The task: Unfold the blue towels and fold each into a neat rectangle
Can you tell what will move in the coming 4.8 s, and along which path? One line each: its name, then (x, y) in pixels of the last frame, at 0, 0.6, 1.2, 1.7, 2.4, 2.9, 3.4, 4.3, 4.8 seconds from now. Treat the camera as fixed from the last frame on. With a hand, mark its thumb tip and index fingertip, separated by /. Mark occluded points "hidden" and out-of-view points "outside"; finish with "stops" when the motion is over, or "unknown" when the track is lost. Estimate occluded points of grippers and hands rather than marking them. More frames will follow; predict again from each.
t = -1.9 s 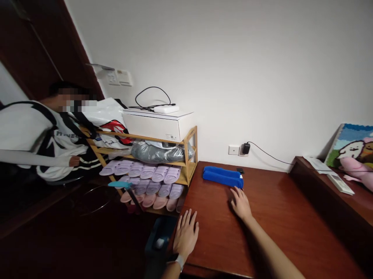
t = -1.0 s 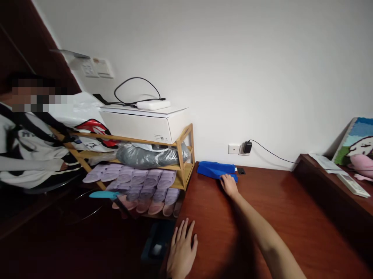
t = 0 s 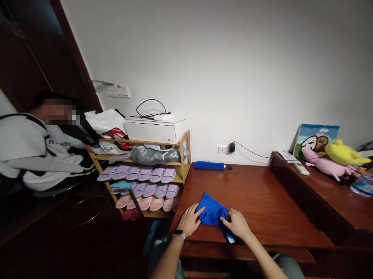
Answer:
blue towel: (217, 215) (225, 227) (270, 266) (284, 256) (239, 215) (237, 213) (239, 209) (240, 209) (235, 209)
left hand: (197, 218)/(205, 207) (198, 221)/(207, 210) (231, 261)/(237, 261) (202, 262)/(200, 259) (194, 187)/(192, 182) (201, 200)/(201, 193) (205, 191)/(203, 184) (210, 193)/(205, 184) (208, 191)/(204, 183)
right hand: (223, 217)/(226, 222) (226, 246)/(224, 247) (293, 216)/(282, 222) (366, 214)/(364, 223) (294, 196)/(294, 193) (269, 205)/(270, 200) (259, 198)/(259, 191) (232, 191)/(231, 183) (255, 190)/(257, 185)

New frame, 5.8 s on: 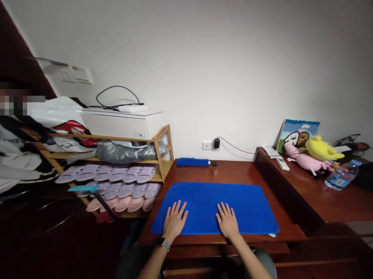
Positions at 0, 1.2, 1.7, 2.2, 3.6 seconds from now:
left hand: (185, 212)/(185, 202) (178, 203)/(177, 194) (181, 196)/(180, 188) (168, 212)/(169, 202) (267, 244)/(266, 235)
right hand: (218, 215)/(218, 205) (257, 217)/(257, 207) (255, 217)/(256, 207) (255, 216)/(256, 206) (279, 212)/(276, 213)

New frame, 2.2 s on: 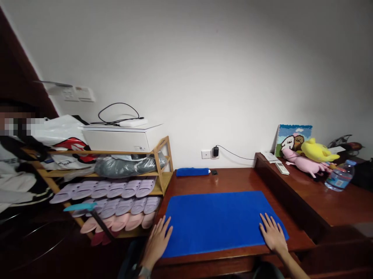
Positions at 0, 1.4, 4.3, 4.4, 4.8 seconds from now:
blue towel: (221, 220) (215, 218) (206, 230) (200, 228) (193, 230)
left hand: (170, 227)/(170, 216) (275, 255)/(274, 245) (224, 235)/(227, 240) (197, 235)/(202, 241) (153, 254)/(157, 254)
right hand: (260, 225)/(260, 214) (285, 218)/(281, 220) unknown

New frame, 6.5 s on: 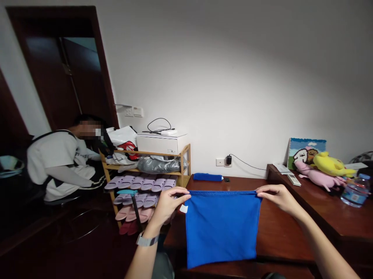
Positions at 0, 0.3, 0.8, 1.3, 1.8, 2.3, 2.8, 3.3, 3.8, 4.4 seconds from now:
blue towel: (223, 227) (227, 223) (237, 226) (226, 213) (226, 217) (227, 219) stops
left hand: (191, 194)/(188, 194) (197, 195)/(194, 196) (205, 195)/(201, 196) (217, 200)/(219, 195) (220, 236)/(219, 223) (225, 228)/(225, 218) (225, 230)/(227, 220) (212, 226)/(210, 216) (221, 223)/(220, 214) (212, 223)/(209, 214)
right hand: (257, 195)/(256, 195) (265, 199)/(263, 196) (279, 203)/(274, 203) (237, 199)/(235, 196) (234, 230)/(233, 220) unknown

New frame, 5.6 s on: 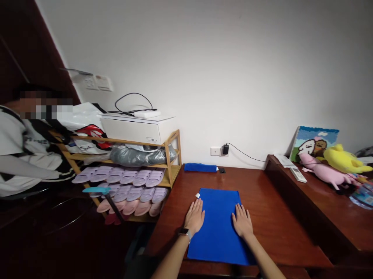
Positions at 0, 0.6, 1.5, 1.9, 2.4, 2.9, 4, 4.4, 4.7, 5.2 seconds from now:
blue towel: (220, 222) (217, 223) (219, 220) (220, 220) (220, 218) (220, 216) (220, 215) (220, 212) (221, 214) (221, 215)
left hand: (204, 209)/(204, 200) (207, 194)/(207, 187) (204, 190)/(205, 184) (210, 191)/(210, 184) (206, 192)/(205, 186) (189, 223)/(191, 214) (203, 224)/(202, 212) (214, 222)/(216, 210) (211, 222)/(211, 210) (205, 225)/(203, 213)
right hand: (233, 213)/(236, 204) (225, 197)/(227, 190) (232, 192)/(235, 187) (228, 190)/(231, 184) (232, 193)/(234, 187) (258, 235)/(259, 224) (237, 227)/(238, 215) (219, 220)/(219, 209) (227, 223)/(229, 211) (237, 225)/(239, 214)

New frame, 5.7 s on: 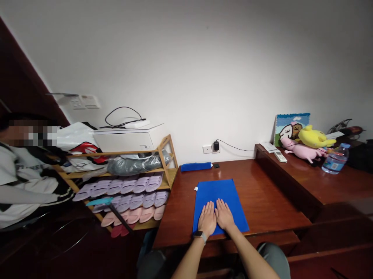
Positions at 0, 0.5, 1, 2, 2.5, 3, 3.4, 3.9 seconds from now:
left hand: (214, 212)/(215, 202) (204, 214)/(202, 205) (210, 205)/(209, 196) (203, 198)/(201, 189) (210, 190)/(209, 182) (203, 188)/(202, 183) (182, 201)/(182, 195) (173, 208)/(171, 201)
right hand: (216, 209)/(217, 201) (232, 209)/(235, 200) (222, 202)/(223, 195) (229, 196)/(232, 189) (219, 188)/(221, 182) (229, 186)/(231, 180) stops

